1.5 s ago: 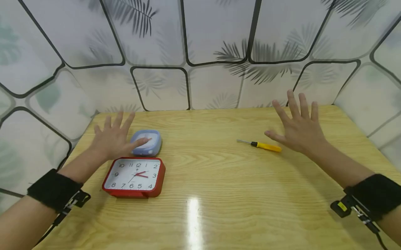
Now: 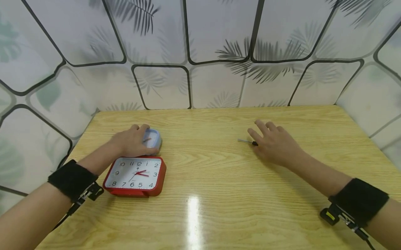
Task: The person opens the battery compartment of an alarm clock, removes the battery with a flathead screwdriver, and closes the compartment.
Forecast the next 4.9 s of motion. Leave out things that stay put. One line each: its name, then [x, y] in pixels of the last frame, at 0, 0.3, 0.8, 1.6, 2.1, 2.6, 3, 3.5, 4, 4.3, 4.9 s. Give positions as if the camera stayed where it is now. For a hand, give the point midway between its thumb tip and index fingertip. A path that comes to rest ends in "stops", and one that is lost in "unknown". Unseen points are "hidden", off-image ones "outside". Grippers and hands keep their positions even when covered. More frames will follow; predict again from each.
small light blue alarm clock: [148, 141] [147, 139] [152, 134] [176, 155] [185, 168] [187, 172] [190, 175] [195, 176] [198, 184] [194, 178] [194, 180]
left hand: [154, 138] [151, 136] [155, 131] [182, 152] [191, 162] [193, 166] [195, 168] [198, 169] [200, 174] [195, 169] [189, 170]
right hand: [252, 138] [252, 138] [254, 144] [241, 147] [220, 166] [225, 158] [226, 157] [226, 158] [224, 165] [211, 187] [204, 195]

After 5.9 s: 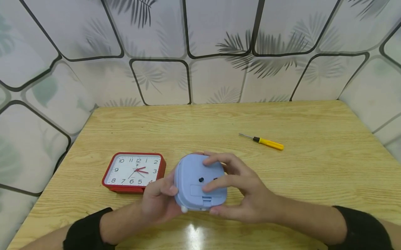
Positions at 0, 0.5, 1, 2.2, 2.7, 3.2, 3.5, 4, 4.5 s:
small light blue alarm clock: [200, 183] [207, 186] [205, 184] [212, 184] stops
light blue battery cover: [204, 192] [210, 196] [208, 193] stops
left hand: [193, 173] [197, 175] [205, 181] [211, 182] [211, 183] [207, 181] stops
right hand: [207, 202] [217, 191] [221, 171] [213, 179] [213, 183] [215, 195] [215, 198] [215, 196] [215, 195]

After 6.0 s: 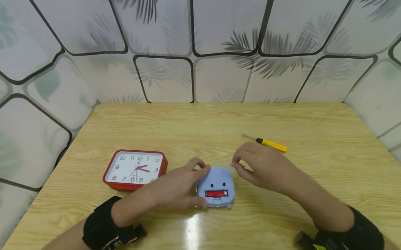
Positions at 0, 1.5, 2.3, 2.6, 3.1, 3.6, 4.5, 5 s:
light blue battery cover: [236, 165] [253, 157] stops
yellow-handled flathead screwdriver: [266, 142] [266, 142] [266, 142] [266, 142] [266, 142] [257, 135] [249, 131] [255, 143]
right hand: [236, 166] [258, 160] [267, 143] [269, 146] [271, 149] [264, 143] [255, 136] [258, 141]

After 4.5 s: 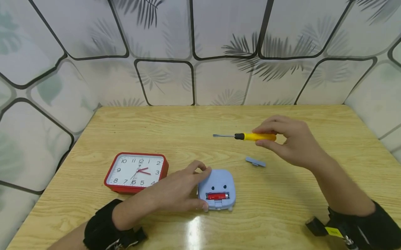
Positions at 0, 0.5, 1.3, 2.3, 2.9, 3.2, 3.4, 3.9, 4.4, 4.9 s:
yellow-handled flathead screwdriver: [247, 137] [250, 151] [235, 176] [246, 176] [250, 180] [252, 180] [252, 179] [248, 175] [240, 184] [251, 182]
right hand: [254, 139] [257, 145] [234, 170] [251, 175] [252, 182] [251, 183] [250, 182] [248, 179] [239, 184] [252, 186]

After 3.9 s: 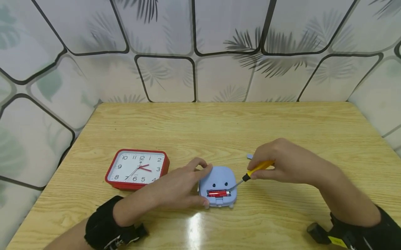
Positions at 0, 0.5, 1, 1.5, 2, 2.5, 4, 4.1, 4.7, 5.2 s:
yellow-handled flathead screwdriver: [251, 174] [243, 180] [254, 178] [255, 178] [244, 182] [242, 183] [256, 180] stops
right hand: [250, 177] [242, 182] [254, 184] [253, 184] [244, 182] [241, 183] [251, 188] stops

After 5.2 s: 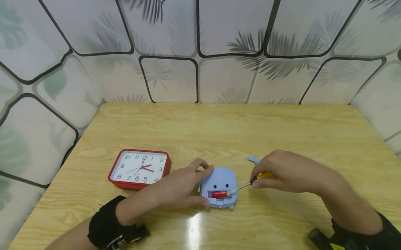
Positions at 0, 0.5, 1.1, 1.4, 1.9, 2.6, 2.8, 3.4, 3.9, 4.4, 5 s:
yellow-handled flathead screwdriver: [258, 178] [260, 176] [273, 145] [274, 145] [276, 151] stops
red AA battery: [221, 194] [222, 195] [222, 195] [222, 195] [222, 195] [222, 195] [222, 195] [223, 196] [227, 187] [257, 149] [260, 149]
right hand: [252, 188] [254, 186] [269, 149] [270, 148] [271, 153] [243, 166] [231, 194] [231, 198] [230, 185] [254, 147] [260, 148]

